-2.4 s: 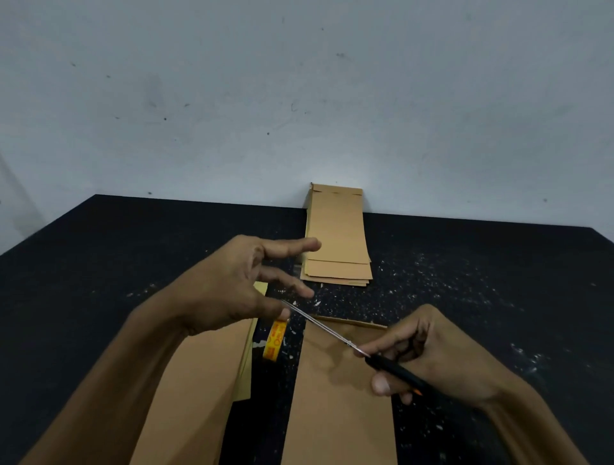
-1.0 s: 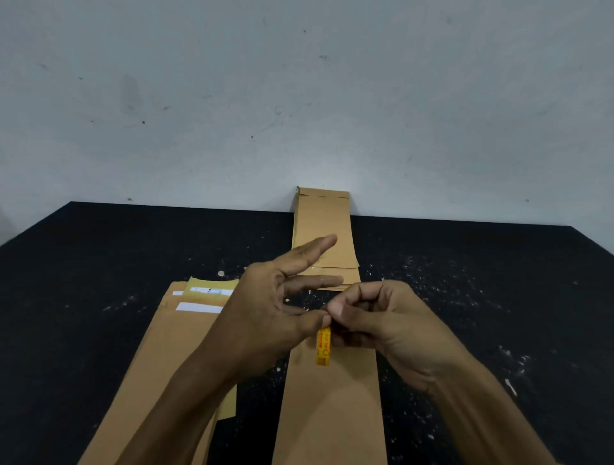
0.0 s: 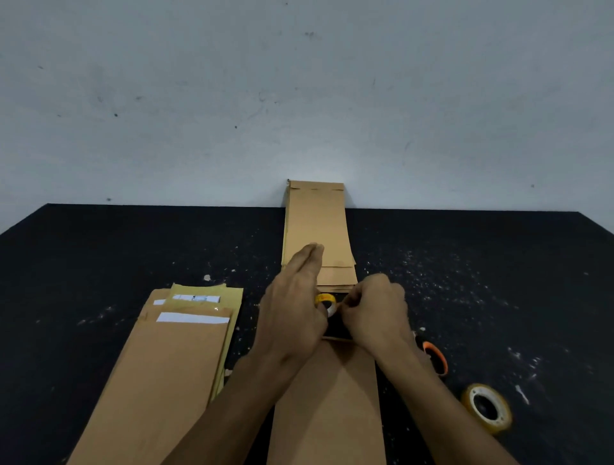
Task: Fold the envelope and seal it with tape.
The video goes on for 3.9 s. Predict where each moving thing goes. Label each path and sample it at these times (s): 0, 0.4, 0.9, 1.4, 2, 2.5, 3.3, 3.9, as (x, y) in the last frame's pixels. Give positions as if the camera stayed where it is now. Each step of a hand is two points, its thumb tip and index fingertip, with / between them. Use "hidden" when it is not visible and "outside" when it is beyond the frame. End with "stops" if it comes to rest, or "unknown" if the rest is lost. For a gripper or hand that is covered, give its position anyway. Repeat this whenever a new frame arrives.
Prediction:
strip of clear tape: hidden hidden (293, 250) (306, 259) (352, 276) (332, 298) (330, 336) (330, 355)
left hand: (324, 297)/(317, 233) (335, 302)/(318, 236) (243, 237)/(285, 211) (234, 258)/(271, 242) (301, 305)/(300, 254) (308, 303)/(325, 306) (309, 326)/(309, 336) (322, 344)/(308, 353)
right hand: (344, 299)/(345, 300) (347, 302)/(357, 293) (315, 268)/(310, 272) (316, 273)/(316, 278) (375, 271)/(367, 273) (366, 292)/(360, 299) (349, 333)/(352, 343) (337, 347)/(352, 360)

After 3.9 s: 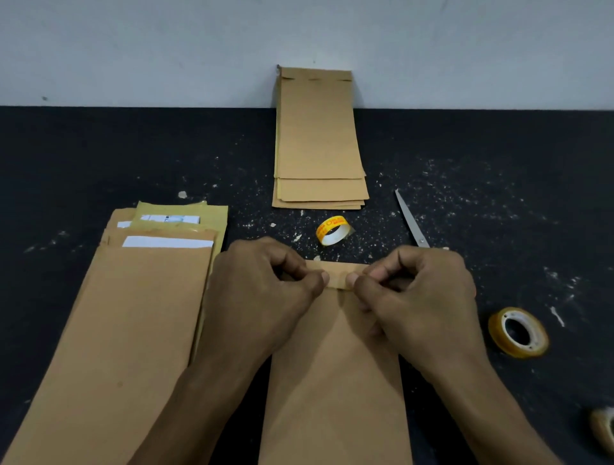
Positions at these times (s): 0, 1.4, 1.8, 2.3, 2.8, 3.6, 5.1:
brown paper envelope: (336, 369) (336, 369) (336, 369) (336, 369) (340, 411) (312, 170) (309, 108)
strip of clear tape: (338, 281) (319, 286) (323, 287) (327, 288) (334, 285) (333, 86) hidden
left hand: (327, 269)/(311, 280) (298, 273)/(286, 268) (294, 274)/(298, 269) (292, 270)/(298, 254) (289, 275)/(296, 262) (262, 110)/(276, 110) (181, 200)/(150, 195)
right hand: (346, 272)/(364, 286) (344, 281)/(364, 298) (351, 280)/(363, 294) (367, 284)/(387, 288) (390, 281)/(397, 291) (367, 191)/(359, 204) (263, 189)/(258, 182)

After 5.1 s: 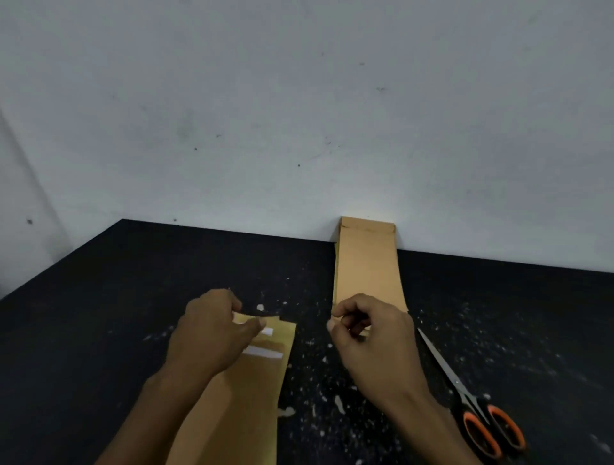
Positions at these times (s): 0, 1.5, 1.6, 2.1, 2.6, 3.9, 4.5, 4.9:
brown paper envelope: (235, 403) (252, 419) (258, 421) (257, 428) (298, 429) outside outside outside
left hand: (265, 317)/(242, 309) (224, 302)/(238, 288) (229, 292)/(242, 290) (251, 284)/(261, 292) (276, 298)/(292, 301) (364, 393)/(370, 368) (407, 354)/(387, 365) (416, 354)/(404, 358)
right hand: (331, 321)/(330, 317) (284, 347)/(294, 299) (284, 344)/(291, 304) (287, 356)/(300, 316) (343, 366)/(361, 304) (407, 411)/(400, 385) (409, 414)/(395, 401) (408, 410)/(394, 400)

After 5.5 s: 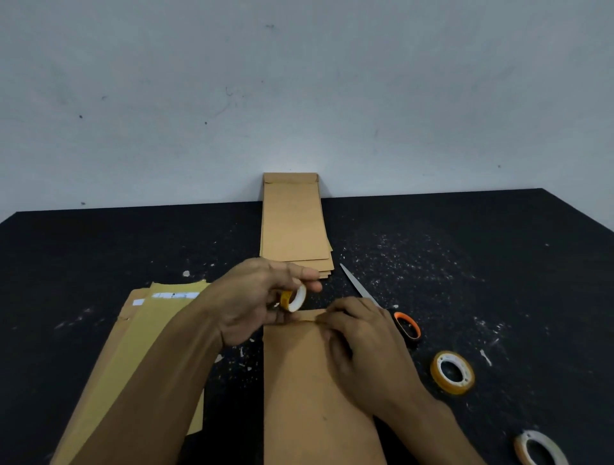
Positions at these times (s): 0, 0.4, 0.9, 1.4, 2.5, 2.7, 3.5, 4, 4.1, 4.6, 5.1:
scissors with orange and black handles: (376, 305) (376, 305) (376, 305) (376, 305) (382, 310) (362, 298) (314, 377) (354, 329) (369, 318) (373, 307) (349, 314)
small yellow tape roll: (293, 298) (302, 317) (295, 315) (282, 321) (309, 372) (296, 360) (228, 376) (237, 347) (247, 343) (291, 357) (306, 352)
strip of clear tape: hidden hidden hidden (259, 273) (300, 294) (289, 289) (262, 294) (250, 259) (251, 255) (294, 266) (304, 265)
left hand: (297, 285)/(319, 281) (305, 302)/(308, 277) (283, 296)/(279, 251) (272, 289)/(247, 240) (315, 345)/(307, 260) (301, 333)/(292, 249) (249, 343)/(280, 263) (253, 319)/(258, 228) (260, 318)/(261, 225) (301, 327)/(301, 239) (324, 318)/(313, 239)
right hand: (330, 327)/(315, 322) (310, 331)/(307, 302) (298, 312)/(293, 335) (281, 325)/(275, 339) (388, 326)/(389, 326) (358, 327)/(351, 297) (328, 421)/(311, 383) (350, 361)/(355, 333) (353, 341)/(377, 324) (365, 329)/(376, 308) (317, 314)/(308, 317)

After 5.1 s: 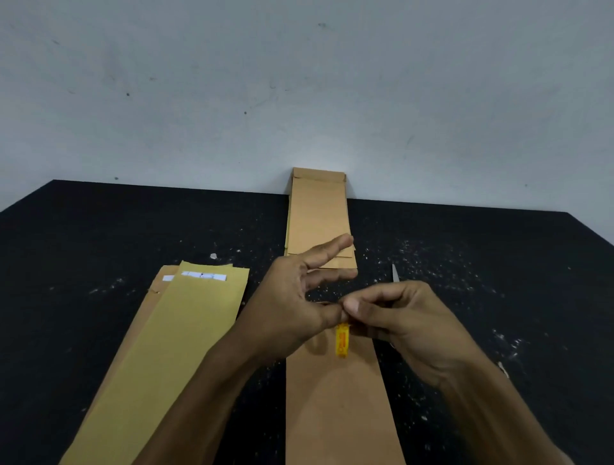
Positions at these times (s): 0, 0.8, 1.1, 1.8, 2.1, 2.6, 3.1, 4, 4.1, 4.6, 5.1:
small yellow tape roll: (342, 339) (334, 275) (333, 283) stops
strip of clear tape: (341, 259) hidden hidden (332, 209) (346, 211) (358, 207) (366, 202) (328, 267) (329, 281) (328, 309) (325, 313)
left hand: (357, 312)/(351, 235) (340, 273)/(331, 272) (343, 279)/(328, 275) (281, 182)/(320, 178) (296, 185)/(338, 184) (308, 188)/(341, 181) (305, 205)/(320, 217) (307, 260)/(310, 268) (307, 276)/(310, 285) (313, 295)/(307, 308) (315, 300)/(310, 307)
right hand: (352, 306)/(341, 308) (351, 269)/(351, 271) (343, 282)/(350, 279) (350, 229)/(346, 230) (353, 225)/(354, 231) (370, 217)/(371, 221) (383, 202)/(382, 208) (353, 267)/(351, 273) (350, 282)/(351, 289) (346, 303)/(347, 312) (336, 307)/(345, 317)

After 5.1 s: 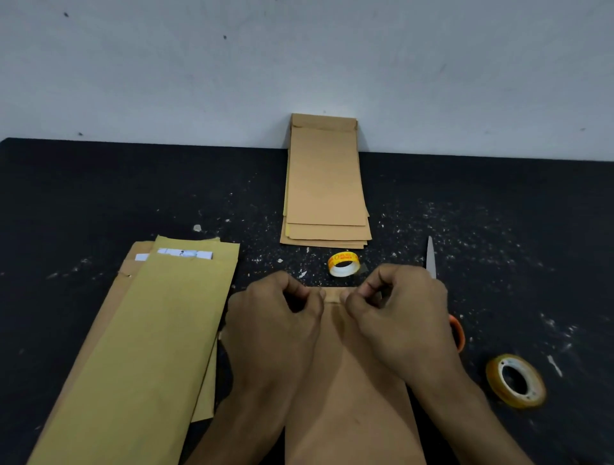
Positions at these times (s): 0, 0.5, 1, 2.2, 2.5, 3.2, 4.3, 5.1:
brown paper envelope: (348, 383) (348, 383) (348, 383) (348, 383) (348, 383) (348, 383) (334, 197) (324, 158)
strip of clear tape: (333, 298) (331, 302) (330, 302) (340, 306) (341, 307) (341, 307) (337, 110) (324, 108)
left hand: (320, 283)/(315, 293) (321, 291)/(312, 301) (319, 294)/(286, 271) (299, 304)/(334, 282) (299, 304)/(333, 280) (309, 297)/(301, 271) (303, 189)/(292, 168) (306, 156)/(299, 149)
right hand: (347, 290)/(358, 304) (341, 290)/(354, 303) (341, 293)/(354, 303) (343, 298)/(362, 307) (352, 307)/(383, 295) (376, 303)/(390, 294) (351, 200)/(354, 186) (338, 164)/(355, 157)

